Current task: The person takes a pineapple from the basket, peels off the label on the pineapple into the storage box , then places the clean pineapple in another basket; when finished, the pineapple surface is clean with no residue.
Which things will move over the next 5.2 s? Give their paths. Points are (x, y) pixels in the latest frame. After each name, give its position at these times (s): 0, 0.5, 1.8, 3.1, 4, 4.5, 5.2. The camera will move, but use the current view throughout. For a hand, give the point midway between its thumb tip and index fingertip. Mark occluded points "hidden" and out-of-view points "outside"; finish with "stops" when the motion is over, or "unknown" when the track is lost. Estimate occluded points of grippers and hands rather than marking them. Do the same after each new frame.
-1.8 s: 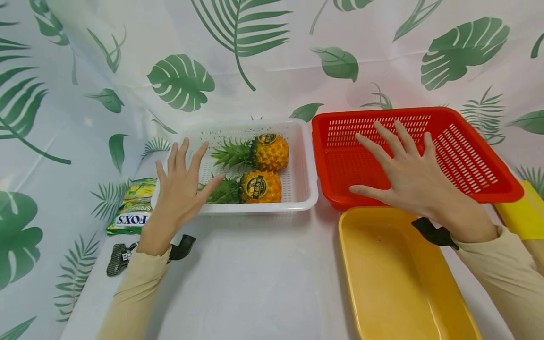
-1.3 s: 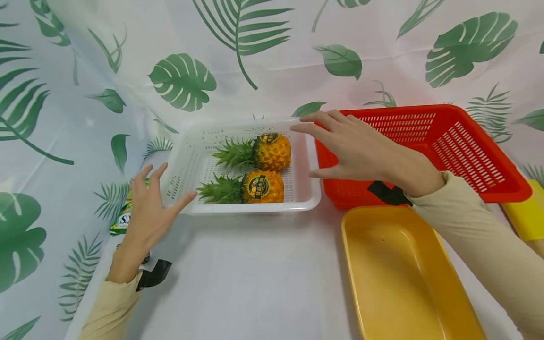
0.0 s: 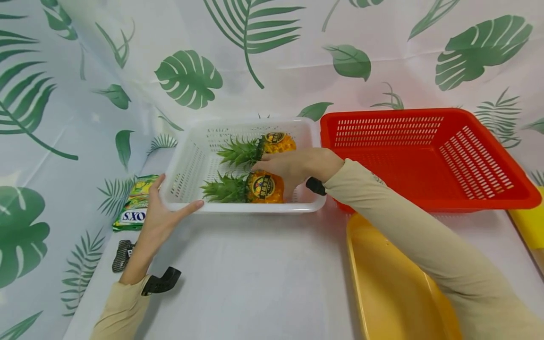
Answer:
pineapple: (255, 189) (254, 190) (253, 190) (259, 170) (286, 219) (297, 252) (297, 258)
round black and gold label: (264, 187) (262, 187) (263, 187) (272, 169) (304, 218) (315, 250) (311, 256)
right hand: (275, 188) (270, 188) (269, 190) (278, 174) (307, 218) (316, 251) (314, 256)

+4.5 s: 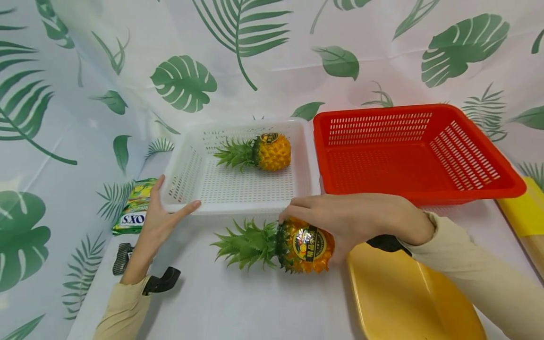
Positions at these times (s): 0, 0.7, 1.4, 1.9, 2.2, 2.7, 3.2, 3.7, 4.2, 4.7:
round black and gold label: (309, 244) (305, 250) (303, 245) (303, 246) (303, 246) (301, 245) (300, 236) (299, 232) (297, 235) (298, 236)
left hand: (188, 187) (188, 187) (186, 187) (227, 205) (278, 252) (285, 248) (284, 243) stops
right hand: (310, 245) (309, 250) (309, 246) (310, 246) (310, 246) (309, 246) (306, 232) (303, 232) stops

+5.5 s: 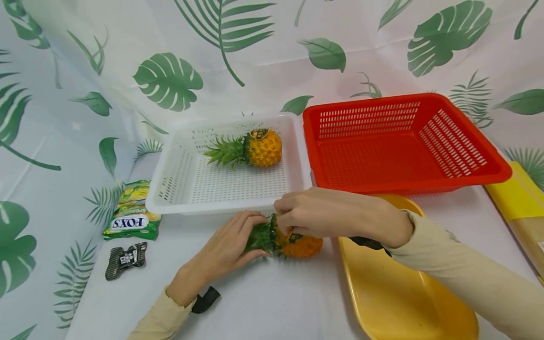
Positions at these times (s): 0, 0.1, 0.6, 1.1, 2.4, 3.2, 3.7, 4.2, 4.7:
round black and gold label: (293, 236) (294, 235) (331, 223) (368, 238) (360, 244) stops
right hand: (300, 235) (302, 235) (341, 229) (377, 244) (363, 239) (361, 244) (361, 247) (329, 234) (309, 238)

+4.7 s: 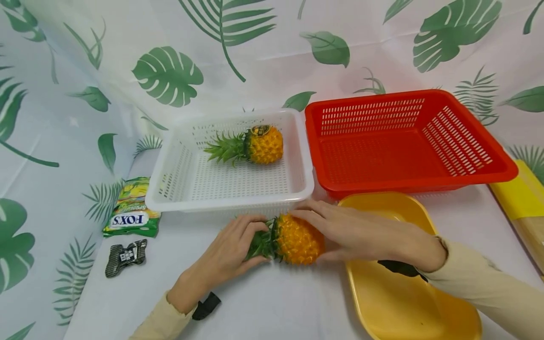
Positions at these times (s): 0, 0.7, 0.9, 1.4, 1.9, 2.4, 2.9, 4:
pineapple: (287, 240) (286, 241) (287, 241) (286, 241) (288, 246) (298, 240) (343, 217) (430, 137)
left hand: (278, 243) (277, 244) (277, 244) (278, 245) (277, 249) (282, 249) (261, 231) (347, 202)
right hand: (311, 237) (302, 241) (302, 241) (304, 243) (307, 248) (317, 242) (367, 216) (457, 142)

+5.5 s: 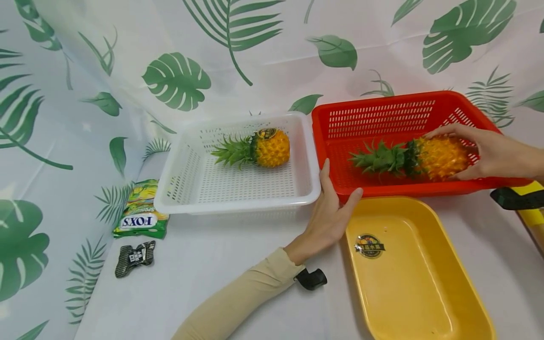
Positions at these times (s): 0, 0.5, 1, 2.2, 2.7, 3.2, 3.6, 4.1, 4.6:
right hand: (449, 158) (450, 161) (450, 162) (436, 158) (436, 162) (434, 160) (429, 148) (412, 159) (397, 179)

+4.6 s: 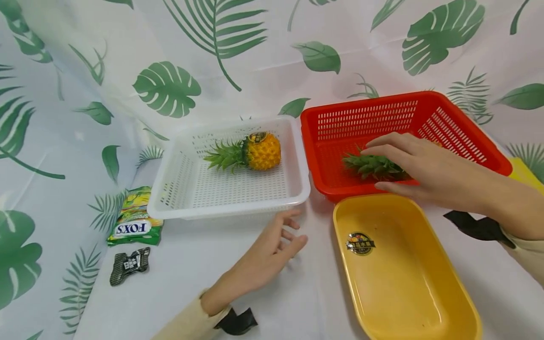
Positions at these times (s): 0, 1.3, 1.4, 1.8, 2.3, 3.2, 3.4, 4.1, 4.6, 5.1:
left hand: (312, 221) (181, 195) stops
right hand: (381, 177) (289, 139) (286, 136) (272, 133) (270, 137) (267, 148) (267, 153) (265, 156) (265, 158) (260, 155)

